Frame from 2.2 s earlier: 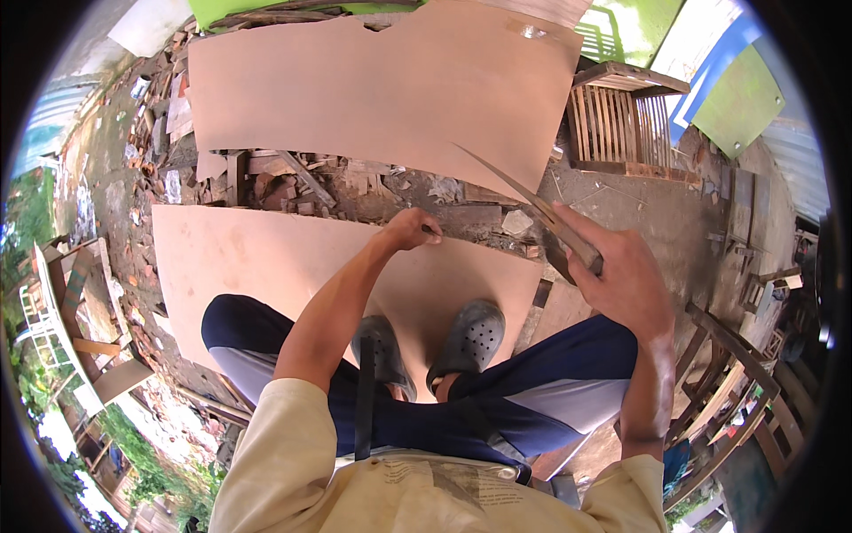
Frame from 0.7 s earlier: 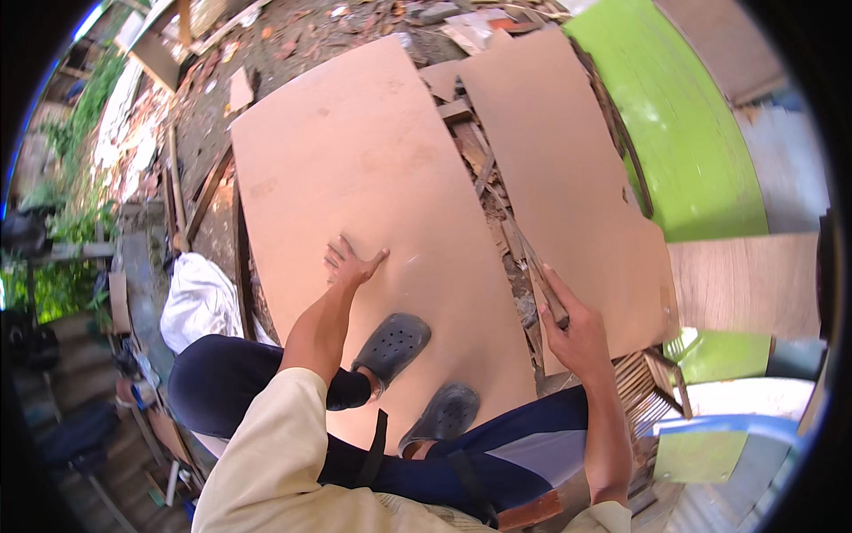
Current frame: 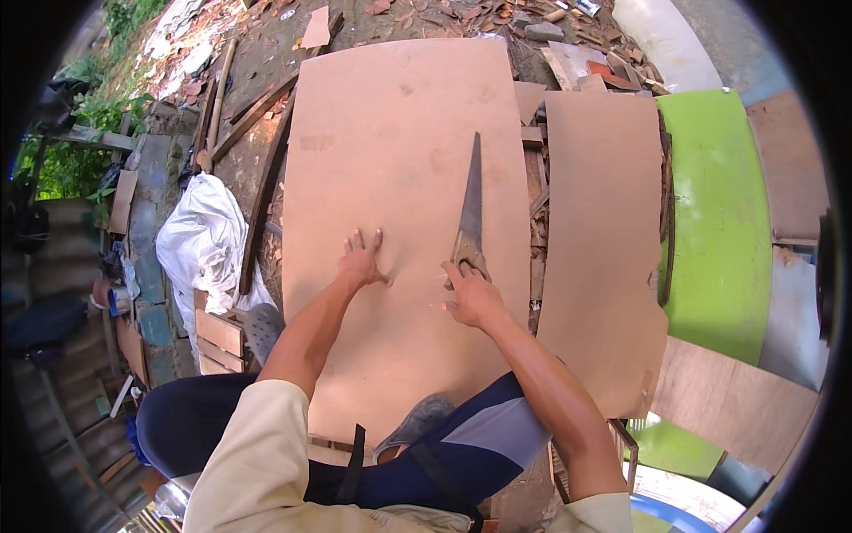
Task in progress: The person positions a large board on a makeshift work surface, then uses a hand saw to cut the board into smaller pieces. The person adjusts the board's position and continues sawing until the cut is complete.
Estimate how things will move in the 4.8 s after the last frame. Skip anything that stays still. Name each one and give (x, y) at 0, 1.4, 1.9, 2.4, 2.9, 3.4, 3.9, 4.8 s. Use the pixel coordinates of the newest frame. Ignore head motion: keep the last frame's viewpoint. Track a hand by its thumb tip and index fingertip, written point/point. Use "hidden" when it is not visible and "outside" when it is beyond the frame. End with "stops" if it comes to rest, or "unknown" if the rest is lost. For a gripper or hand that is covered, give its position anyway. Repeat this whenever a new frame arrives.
hand saw with wooden handle: (471, 217) (391, 243) (254, 243) (238, 247) (234, 268) (233, 228) (232, 235) (245, 218)
large wide brown board: (403, 227) (403, 227) (403, 227) (403, 227) (410, 222) (561, 220) (436, 198) (398, 248)
left hand: (389, 288)/(380, 229) (311, 266)/(317, 268) (262, 257)/(266, 275) (241, 252)/(243, 271) (238, 274)/(247, 290) (235, 236)/(250, 261) (229, 241)/(249, 253) (250, 223)/(269, 232)
right hand: (448, 308)/(447, 265) (344, 309)/(352, 279) (244, 297)/(245, 277) (299, 312)/(336, 295) (285, 349)/(302, 326) unknown

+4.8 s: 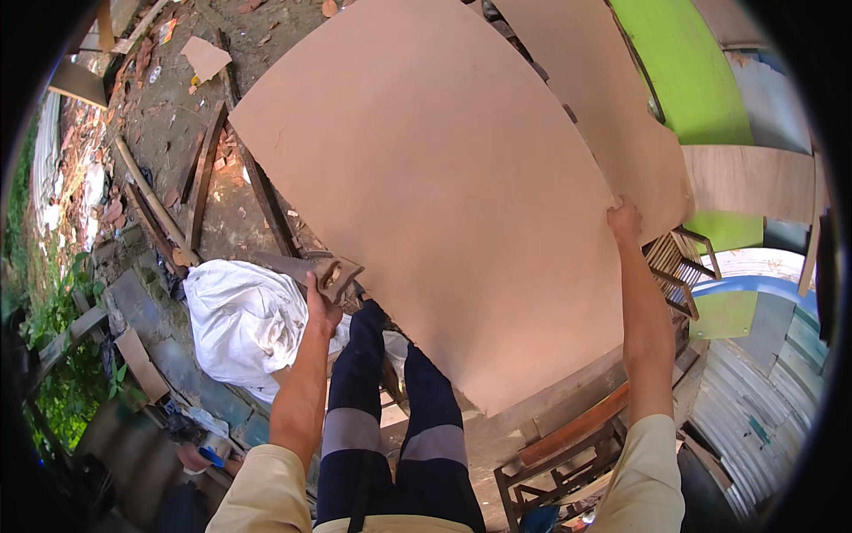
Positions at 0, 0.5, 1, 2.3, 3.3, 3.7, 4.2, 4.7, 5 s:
hand saw with wooden handle: (301, 269) (317, 246) (314, 205) (332, 203) (348, 216) (339, 217) (346, 227) stops
large wide brown board: (446, 193) (453, 202) (465, 194) (479, 200) (486, 204) (480, 203) (490, 212) (492, 214) (486, 209)
left hand: (312, 269)/(335, 262) (317, 244)/(336, 235) (310, 201)/(335, 196) (335, 195)/(353, 195) (355, 212)/(370, 218) (352, 217)/(362, 220) (358, 224)/(370, 227) stops
right hand: (606, 204)/(621, 201) (517, 332)/(548, 342) (532, 333)/(555, 345) (537, 326)/(548, 342) (528, 333)/(556, 344) (499, 332)/(534, 335) (483, 380)/(472, 384) (481, 388)/(475, 389) (480, 391)/(474, 392)

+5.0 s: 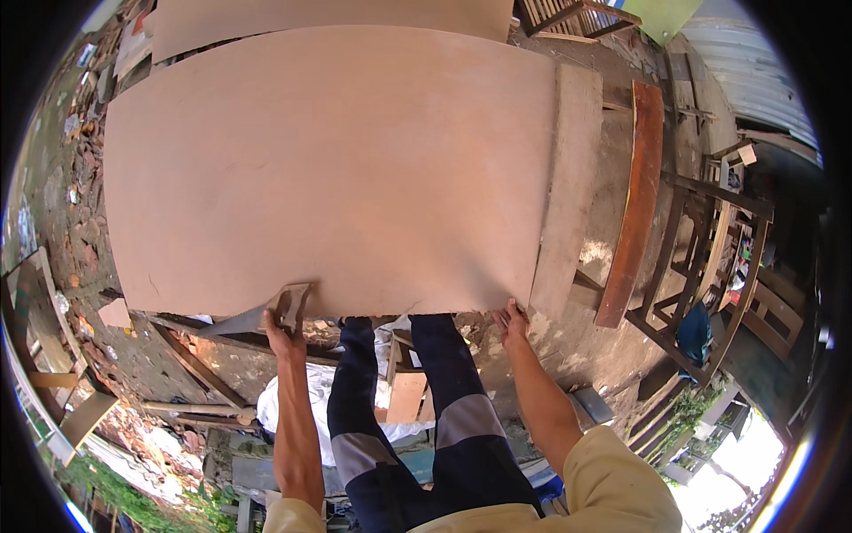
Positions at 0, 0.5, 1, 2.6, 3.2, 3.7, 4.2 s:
hand saw with wooden handle: (258, 316) (258, 316) (276, 305) (299, 290) (307, 288) (301, 235) (260, 127)
large wide brown board: (333, 171) (331, 169) (335, 168) (267, 176) stops
left hand: (263, 310)/(275, 297) (264, 308)/(278, 297) (285, 299)/(298, 289) (195, 305)/(208, 306) (200, 292)/(205, 293) (204, 293)/(204, 297) (242, 228)/(192, 210)
right hand: (509, 297)/(508, 300) (503, 293)/(504, 299) (488, 271)/(518, 258) (356, 303)/(327, 271) (357, 295)/(332, 262) (346, 277)/(344, 240) (295, 158)/(309, 115)

